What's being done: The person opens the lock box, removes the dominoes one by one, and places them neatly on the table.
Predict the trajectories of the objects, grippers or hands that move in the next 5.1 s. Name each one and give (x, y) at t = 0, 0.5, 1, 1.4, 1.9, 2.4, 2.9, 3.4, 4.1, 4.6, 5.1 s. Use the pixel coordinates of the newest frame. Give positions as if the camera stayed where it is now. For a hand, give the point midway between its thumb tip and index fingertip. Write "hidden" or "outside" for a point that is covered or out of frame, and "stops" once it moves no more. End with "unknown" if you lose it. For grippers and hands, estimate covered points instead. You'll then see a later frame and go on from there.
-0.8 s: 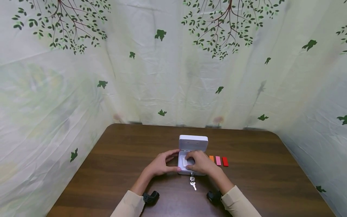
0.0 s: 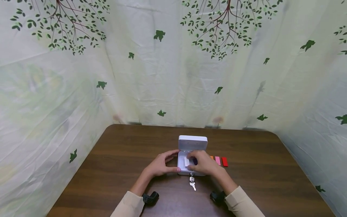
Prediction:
white domino: (187, 162) (191, 160) (197, 159) (202, 158) (208, 157) (215, 157) (221, 158) (226, 159) (230, 161) stops
right hand: (182, 163) (187, 162) (193, 160) (197, 160) (204, 159) (210, 159) (216, 159) (221, 160) (226, 162) stops

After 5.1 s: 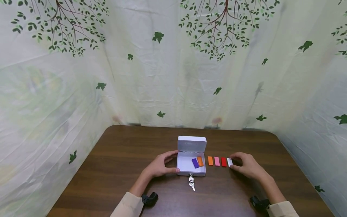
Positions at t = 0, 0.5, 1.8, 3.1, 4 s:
right hand: (225, 162) (218, 157) (195, 161) (190, 164) (190, 164)

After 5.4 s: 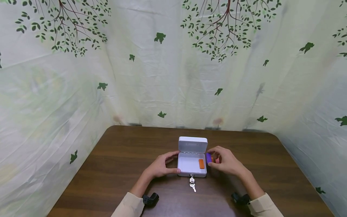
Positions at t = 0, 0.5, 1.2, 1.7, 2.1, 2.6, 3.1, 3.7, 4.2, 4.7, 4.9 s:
purple domino: (209, 158) (216, 159) (230, 159) (236, 159) (242, 161) (244, 164) (239, 164) stops
right hand: (203, 159) (210, 159) (223, 159) (230, 160) (235, 161) (238, 163) (233, 163) (232, 163) (233, 164) (235, 159) (234, 157)

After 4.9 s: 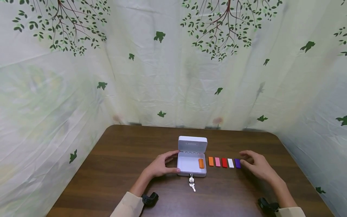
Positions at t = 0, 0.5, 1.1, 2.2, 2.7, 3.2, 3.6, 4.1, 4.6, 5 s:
right hand: (234, 157) (229, 155) (219, 154) (202, 154) (197, 157) (195, 160) (194, 162) stops

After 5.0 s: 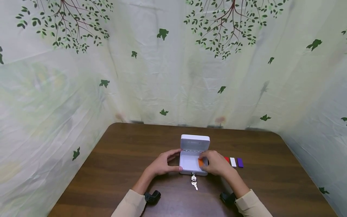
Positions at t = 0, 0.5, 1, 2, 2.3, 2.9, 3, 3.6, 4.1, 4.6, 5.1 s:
orange domino: (201, 162) (198, 163) (198, 162) (202, 160) (203, 159) (210, 159) (212, 159) (223, 159) (232, 160) (239, 162) (243, 164)
right hand: (195, 163) (194, 163) (194, 163) (197, 161) (199, 160) (206, 160) (208, 160) (218, 161) (227, 162) (234, 163) (238, 164)

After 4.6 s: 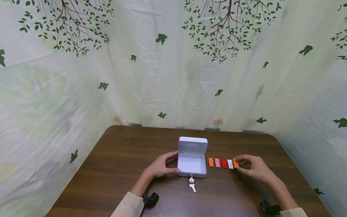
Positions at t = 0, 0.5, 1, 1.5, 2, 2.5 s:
orange domino: (236, 163) (240, 165) (244, 165) stops
right hand: (231, 164) (235, 166) (239, 166) stops

